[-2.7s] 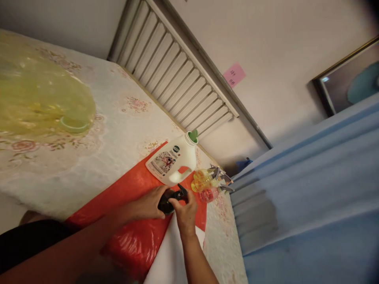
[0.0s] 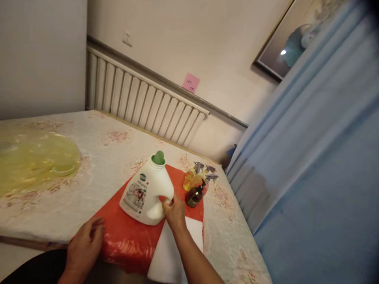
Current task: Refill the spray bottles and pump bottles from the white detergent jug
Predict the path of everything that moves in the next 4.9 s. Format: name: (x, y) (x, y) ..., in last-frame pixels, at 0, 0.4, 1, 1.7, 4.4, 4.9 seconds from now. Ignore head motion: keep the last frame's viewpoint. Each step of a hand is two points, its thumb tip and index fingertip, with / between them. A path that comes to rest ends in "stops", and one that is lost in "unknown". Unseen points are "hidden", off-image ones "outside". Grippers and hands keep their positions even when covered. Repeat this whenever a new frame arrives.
left hand: (102, 225)/(103, 219) (120, 243)/(122, 237) (168, 235)/(171, 211) (166, 232)/(169, 209) unknown
right hand: (167, 200)/(165, 200) (163, 212)/(165, 203) (192, 242)/(196, 213) (191, 240)/(195, 215) (191, 195)/(204, 188) (195, 193)/(203, 187)

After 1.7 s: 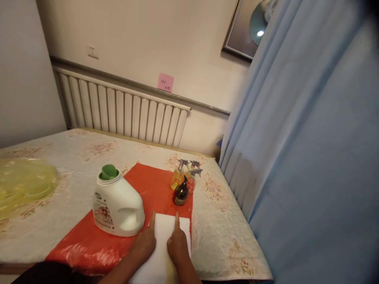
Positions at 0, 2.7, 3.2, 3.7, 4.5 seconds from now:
dark green pump bottle: (181, 194) (180, 192) (178, 191) (155, 226) (142, 250)
black pump head with white tube: (185, 181) (184, 180) (185, 177) (167, 199) (148, 210)
right hand: (176, 240)/(179, 214) (175, 195)/(189, 186) (175, 192)/(185, 184) (153, 235)/(164, 209) (129, 272)/(151, 221)

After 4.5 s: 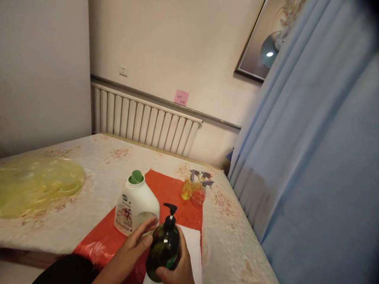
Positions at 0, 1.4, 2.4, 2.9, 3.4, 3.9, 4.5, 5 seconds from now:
dark green pump bottle: (163, 252) (160, 260) (158, 182) (152, 177) (151, 176) (150, 175) (148, 172) (145, 171)
black pump head with white tube: (171, 215) (112, 196) (87, 234) (77, 248) stops
left hand: (151, 233)/(156, 219) (117, 198)/(116, 190) unknown
right hand: (155, 271)/(171, 226) outside/(168, 233) (161, 195)/(158, 169) (160, 186)/(150, 167) (160, 183)/(148, 166) (161, 180)/(147, 165) (158, 176)/(143, 164) (154, 171)/(140, 164)

